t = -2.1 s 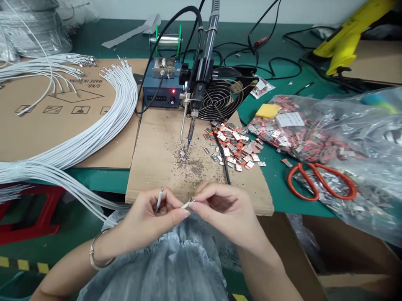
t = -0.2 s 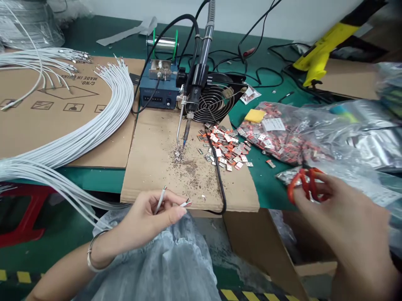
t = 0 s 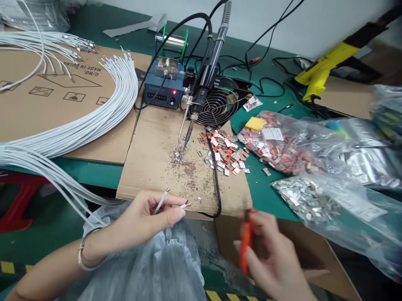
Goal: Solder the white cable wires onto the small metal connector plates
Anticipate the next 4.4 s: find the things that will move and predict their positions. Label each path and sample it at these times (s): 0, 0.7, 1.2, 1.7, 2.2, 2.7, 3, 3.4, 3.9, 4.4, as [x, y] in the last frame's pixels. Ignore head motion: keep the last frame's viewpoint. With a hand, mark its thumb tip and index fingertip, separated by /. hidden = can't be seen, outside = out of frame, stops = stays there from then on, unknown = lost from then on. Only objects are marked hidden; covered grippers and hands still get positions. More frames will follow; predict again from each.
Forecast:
white cable: [161, 201] [163, 209] [166, 212] [155, 209] [158, 214] [160, 214] [161, 215] [161, 217] [152, 215] [155, 220]
orange-handled scissors: [246, 236] [210, 239] [208, 240] [208, 241] [208, 243] [210, 243] [211, 242] [204, 244] [215, 244] [204, 251]
left hand: [186, 212]/[193, 212] [187, 220]/[199, 220] [192, 222]/[203, 224] [178, 218]/[189, 214] [183, 223]/[195, 222] [183, 224]/[195, 223] [185, 223]/[195, 222] [183, 225]/[191, 223] [176, 220]/[186, 215] [178, 226]/[191, 222]
right hand: [240, 231]/[243, 222] [211, 241]/[205, 234] [204, 240]/[201, 237] unknown

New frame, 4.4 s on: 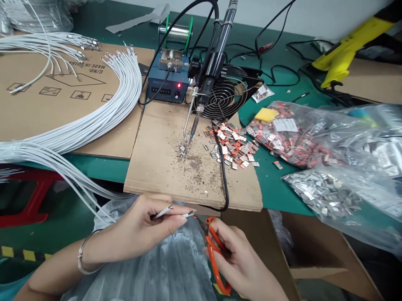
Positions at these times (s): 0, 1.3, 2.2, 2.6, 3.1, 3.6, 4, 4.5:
white cable: [162, 212] [156, 221] [156, 196] [160, 194] [163, 197] [156, 187] [135, 167] [143, 176]
orange-handled scissors: [212, 242] [325, 276] [270, 171] [263, 163] stops
left hand: [185, 218]/[198, 215] [172, 230]/[182, 229] [185, 208]/[183, 213] [193, 205]/[188, 211] [198, 208]/[191, 214] [188, 196]/[180, 203] [169, 174]/[159, 179] [178, 149]/[175, 150]
right hand: [207, 243]/[207, 246] [327, 256]/[309, 266] [275, 174]/[281, 176] [195, 210]/[194, 209] [195, 205]/[200, 215] [253, 170]/[251, 167] [230, 158]/[230, 158] [232, 154]/[231, 161]

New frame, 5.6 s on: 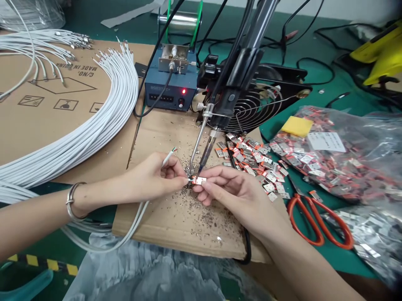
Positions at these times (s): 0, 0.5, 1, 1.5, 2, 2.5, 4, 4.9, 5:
white cable: [136, 222] [136, 223] [136, 223] [137, 222] [138, 222] [137, 223] [136, 225] [132, 229] [132, 229]
right hand: [198, 183]/[198, 178] [198, 181]/[198, 178] [200, 179]/[200, 176] [202, 179]/[198, 174] [204, 179]/[200, 174] [203, 178]/[201, 174] [199, 182]/[199, 176] [206, 181]/[200, 175] [206, 181]/[201, 175]

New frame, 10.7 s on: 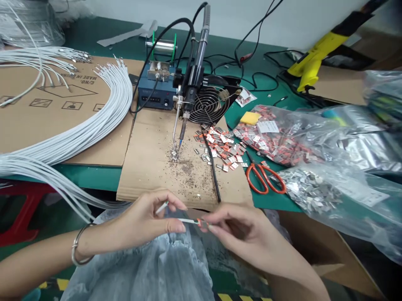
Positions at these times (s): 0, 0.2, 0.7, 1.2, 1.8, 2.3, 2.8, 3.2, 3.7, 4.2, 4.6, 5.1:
white cable: [183, 221] [182, 221] [185, 218] [186, 214] [186, 224] [181, 217] [180, 216] [178, 206] [157, 196] [130, 198] [129, 190] [132, 186]
orange and silver connector plate: [203, 224] [204, 233] hidden hidden hidden hidden hidden hidden hidden hidden hidden hidden
orange and silver connector plate: hidden hidden hidden hidden hidden hidden hidden hidden hidden hidden [215, 153] [182, 151]
left hand: [187, 224]/[185, 213] [178, 209]/[191, 222] [185, 219]/[182, 223] [191, 218]/[183, 226] [189, 224]/[181, 242] [182, 218]/[177, 225] [181, 218]/[174, 226] [182, 210]/[172, 217] [159, 196]/[157, 203] [165, 166]/[160, 170] [173, 155]/[172, 159] [174, 156]/[180, 157]
right hand: [211, 233]/[203, 232] [211, 233]/[204, 223] [188, 215]/[186, 218] [189, 214]/[192, 219] [188, 222]/[191, 226] [184, 220]/[184, 214] [183, 215]/[186, 223] [193, 205]/[190, 196] [224, 156]/[224, 157] [219, 156]/[217, 154] [212, 156]/[212, 156] [179, 150]/[181, 153]

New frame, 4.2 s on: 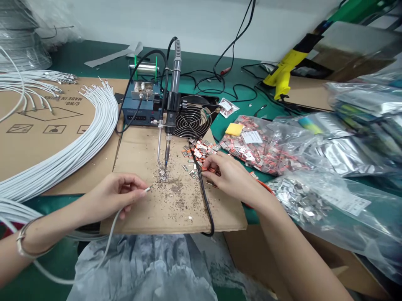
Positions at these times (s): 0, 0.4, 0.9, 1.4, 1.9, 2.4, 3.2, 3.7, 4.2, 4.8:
white cable: [111, 234] [113, 223] [116, 217] [116, 215] [117, 212] [118, 212] [118, 214] stops
orange and silver connector plate: hidden [201, 171] [168, 173] stops
left hand: [150, 192]/[146, 195] [159, 177]/[159, 181] [161, 178]/[167, 177] [162, 176]/[168, 177] [162, 173]/[164, 177] [161, 173]/[164, 177] [161, 174]/[165, 177] stops
right hand: [207, 172]/[205, 170] [199, 175]/[198, 175] [165, 172]/[168, 173] [165, 172]/[168, 173] [168, 171]/[169, 170] [168, 171]/[170, 171] [168, 171]/[168, 170] [168, 170]/[168, 170] [166, 171]/[168, 169] [169, 173]/[168, 171]

